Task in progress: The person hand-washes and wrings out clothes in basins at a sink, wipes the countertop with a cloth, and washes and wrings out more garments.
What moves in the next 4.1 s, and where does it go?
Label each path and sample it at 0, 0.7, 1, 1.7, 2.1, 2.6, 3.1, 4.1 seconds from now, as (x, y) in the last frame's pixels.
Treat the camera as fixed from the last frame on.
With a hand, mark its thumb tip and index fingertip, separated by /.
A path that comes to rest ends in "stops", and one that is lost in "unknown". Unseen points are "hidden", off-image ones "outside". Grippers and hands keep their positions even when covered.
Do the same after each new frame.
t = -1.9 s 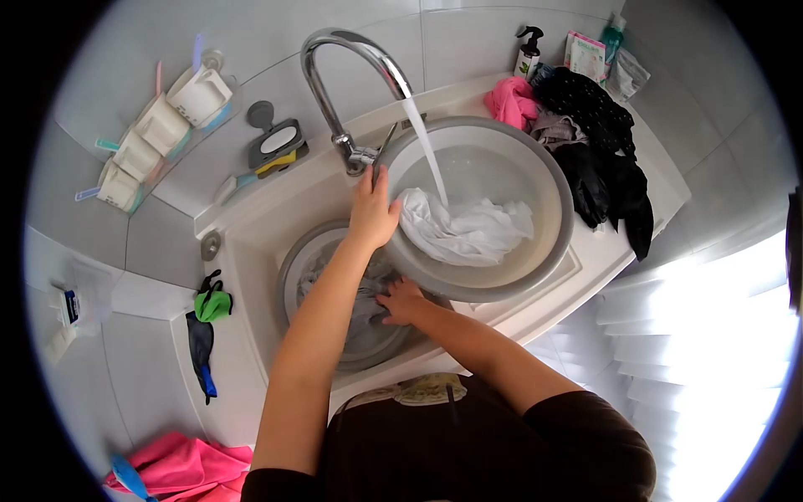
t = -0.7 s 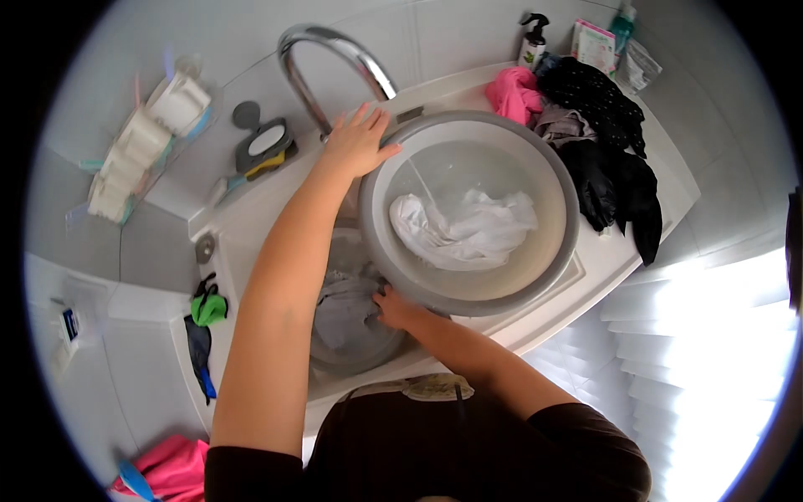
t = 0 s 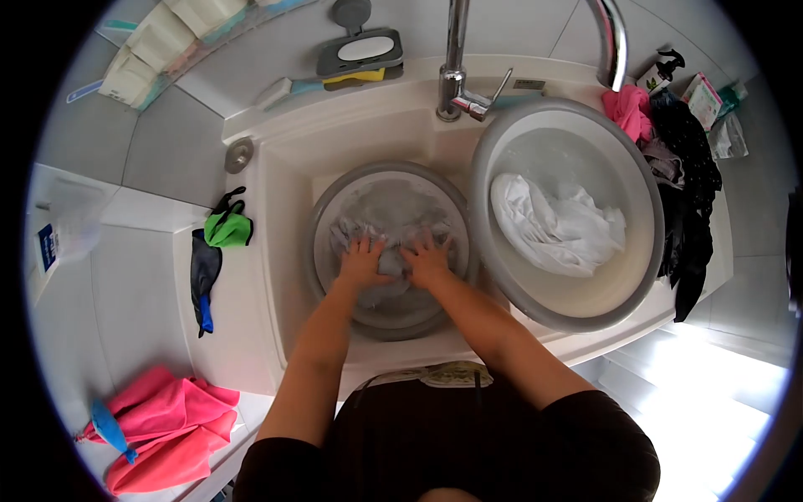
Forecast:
light grey garment: (391, 257) (375, 246) (366, 246) (372, 259) (382, 260) (389, 258) (386, 260) (343, 262)
left hand: (392, 284)/(385, 236) (359, 228)/(368, 229) (346, 224)/(361, 222) (347, 231)/(366, 233) (368, 259)/(342, 240) (397, 286)/(385, 236) (408, 288)/(389, 239) (300, 268)/(322, 240)
right hand: (410, 281)/(400, 249) (386, 250)/(380, 232) (345, 304)/(337, 290) (364, 240)/(372, 225) (402, 270)/(394, 242) (413, 289)/(409, 238) (412, 257)/(409, 242) (396, 257)/(383, 228)

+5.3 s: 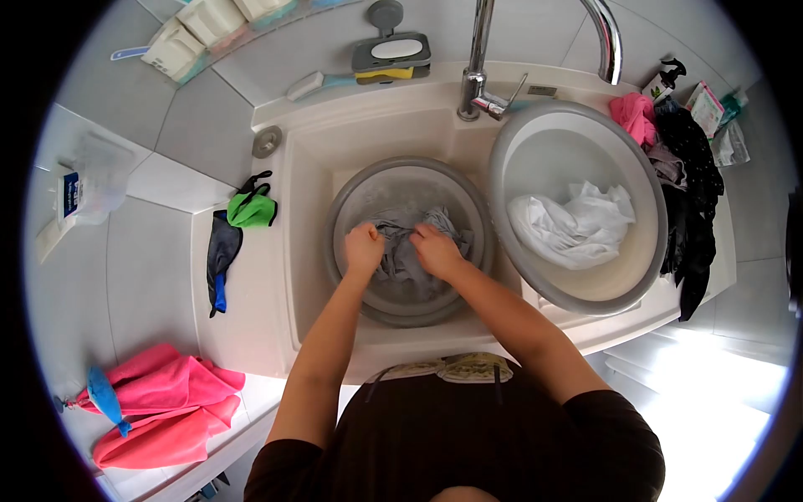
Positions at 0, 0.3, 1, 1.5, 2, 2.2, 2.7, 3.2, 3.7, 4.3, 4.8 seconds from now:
light grey garment: (404, 248) (418, 260) (410, 255) (391, 245) (362, 182) (384, 172) (372, 199) (366, 205) (329, 232) (382, 258) (383, 255)
left hand: (380, 232)/(374, 235) (415, 247)/(397, 237) (380, 258)/(389, 234) (371, 241)/(365, 205) (393, 235)/(364, 184) (368, 202)/(358, 171) (380, 243)/(347, 195) (373, 229)/(345, 206) (379, 190)/(387, 203) (411, 225)/(406, 237) (413, 224)/(401, 242)
right hand: (421, 252)/(414, 242) (435, 241)/(427, 222) (418, 244)/(401, 216) (410, 236)/(408, 227) (339, 214)/(337, 181) (413, 145)/(412, 138) (423, 178)/(378, 182) (379, 189)/(373, 194) (334, 245)/(331, 222) (373, 312)/(378, 306) (368, 325)/(367, 320)

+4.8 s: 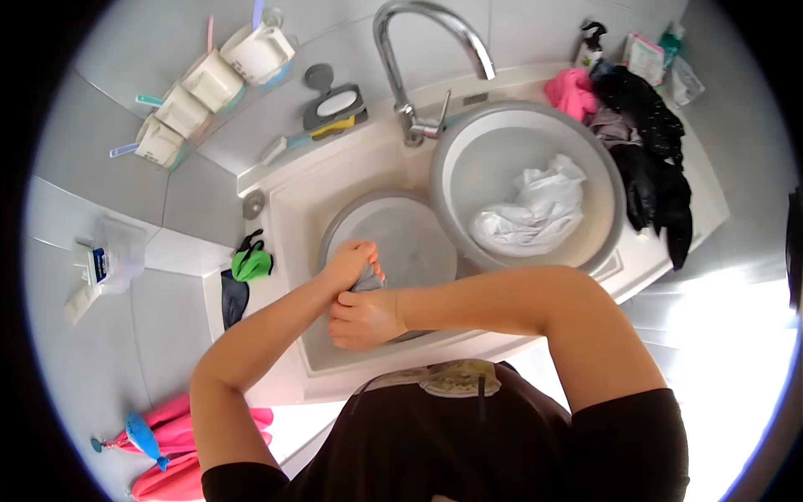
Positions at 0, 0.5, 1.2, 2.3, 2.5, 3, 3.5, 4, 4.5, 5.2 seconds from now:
light grey garment: (366, 280) (448, 201) (500, 168) stops
pink garment: (571, 94) (571, 94) (571, 94) (605, 53) (660, 21) (669, 31) (355, 283) (376, 268) (382, 264) (382, 258)
left hand: (375, 246)/(368, 262) (377, 191)/(407, 195) (538, 222)/(529, 178) (536, 204)/(523, 172) (588, 176)/(573, 139) (653, 142)/(635, 122) (338, 294)/(342, 274) (340, 280)/(326, 261) (397, 291)/(388, 256) (396, 279)/(379, 247)
right hand: (352, 334)/(349, 329) (462, 228)/(494, 195) (557, 214)/(560, 187) (618, 50)/(622, 34) (676, 25)/(681, 11) unknown

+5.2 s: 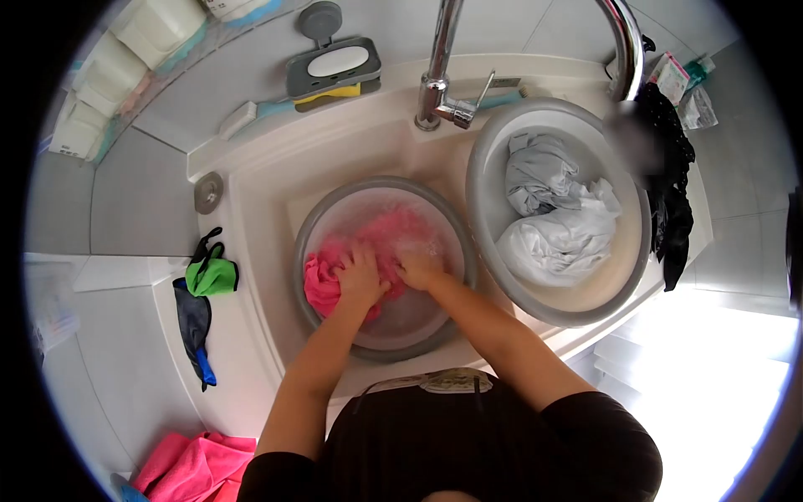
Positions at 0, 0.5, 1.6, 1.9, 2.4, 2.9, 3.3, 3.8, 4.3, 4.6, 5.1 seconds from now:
pink garment: (370, 260) (383, 271) (383, 278) (385, 287) (381, 295) (381, 281) (392, 282) stops
green cloth with black trim: (212, 275) (212, 275) (212, 275) (212, 275) (212, 275) (212, 275) (212, 275) (223, 271) (268, 313) (322, 250) (692, 150)
blue and dark grey cloth: (194, 328) (194, 328) (194, 328) (194, 328) (194, 328) (194, 328) (193, 315) (211, 311) (239, 371) (326, 382) (718, 109)
left hand: (387, 285)/(366, 246) (365, 273)/(352, 274) (342, 260)/(343, 256) (361, 286)/(346, 260) (360, 290)/(350, 267) (251, 296)/(234, 284) (181, 304)/(168, 296) (197, 291)/(199, 277) (208, 341)/(216, 327) (310, 334)/(285, 289) (443, 300)/(428, 265)
right hand: (397, 269)/(397, 254) (408, 269)/(408, 244) (393, 224)/(387, 214) (384, 245)/(391, 219) (372, 263)/(361, 244) (370, 308)/(372, 292) (358, 335)/(356, 320) (347, 345)/(342, 330) (276, 377)/(265, 265) (316, 353)/(304, 273) (755, 109)/(752, 98)

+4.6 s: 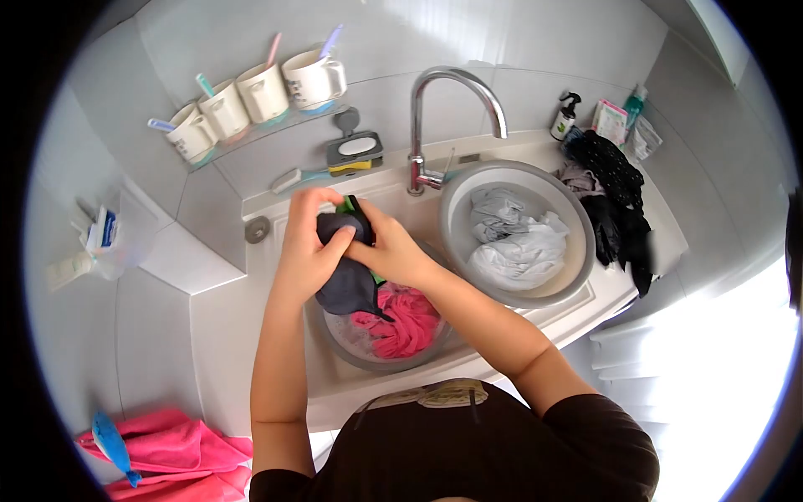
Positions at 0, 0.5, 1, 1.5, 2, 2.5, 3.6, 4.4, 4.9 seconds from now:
green cloth with black trim: (353, 211) (566, 145) (561, 124) (354, 275) (254, 409) (213, 360) (275, 292) (226, 391) (241, 302)
blue and dark grey cloth: (345, 266) (560, 109) (552, 156) (343, 329) (252, 478) (248, 492) (236, 467) (232, 495) outside
left hand: (344, 229)/(340, 202) (417, 261)/(408, 244) (524, 245)/(497, 197) (306, 330)/(321, 301) (242, 480)/(246, 476) (233, 493)/(240, 488) (242, 482)/(235, 468) (220, 488)/(204, 481) (235, 501)/(205, 489)
right hand: (344, 244)/(346, 208) (592, 90)/(590, 85) (559, 131)/(545, 126) (332, 267)/(321, 262) (271, 437)/(242, 435) (210, 386)/(195, 376) (254, 315)/(252, 284) (232, 419)/(212, 408) (221, 325)/(217, 297)

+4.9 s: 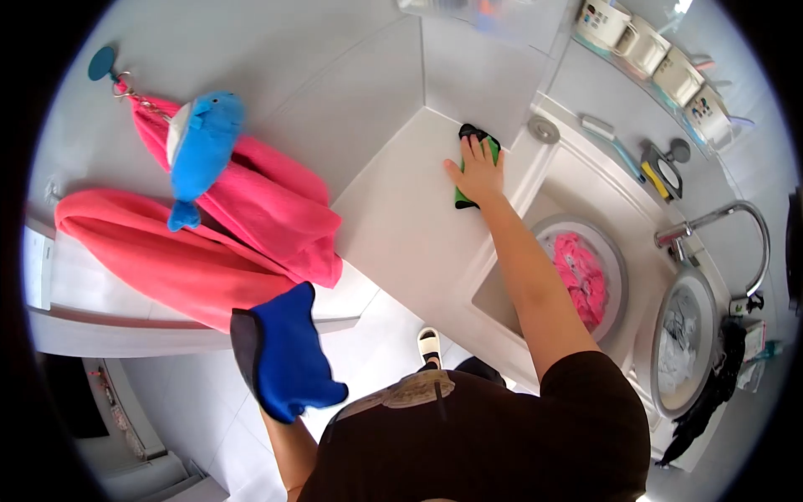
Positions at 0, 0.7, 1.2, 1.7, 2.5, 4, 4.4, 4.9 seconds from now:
green cloth with black trim: (477, 163) (452, 290) (530, 356) (531, 347) (535, 345) (528, 174) (543, 155) (514, 207)
blue and dark grey cloth: (286, 353) (351, 286) (368, 271) (371, 219) (455, 155) (396, 263) stops
round metal drain cover: (543, 129) (543, 129) (543, 129) (543, 129) (543, 129) (543, 129) (560, 141) (566, 157)
left hand: (315, 350)/(280, 304) (378, 314)/(368, 266) (388, 292)/(362, 256) (378, 239)/(362, 194) (453, 184)/(459, 132) (388, 306)/(404, 240) stops
right hand: (447, 162)/(466, 137) (441, 332)/(438, 293) (524, 357)/(532, 342) (525, 351)/(533, 338) (531, 345)/(540, 335) (517, 186)/(522, 166) (533, 158)/(546, 151) (503, 214)/(518, 199)

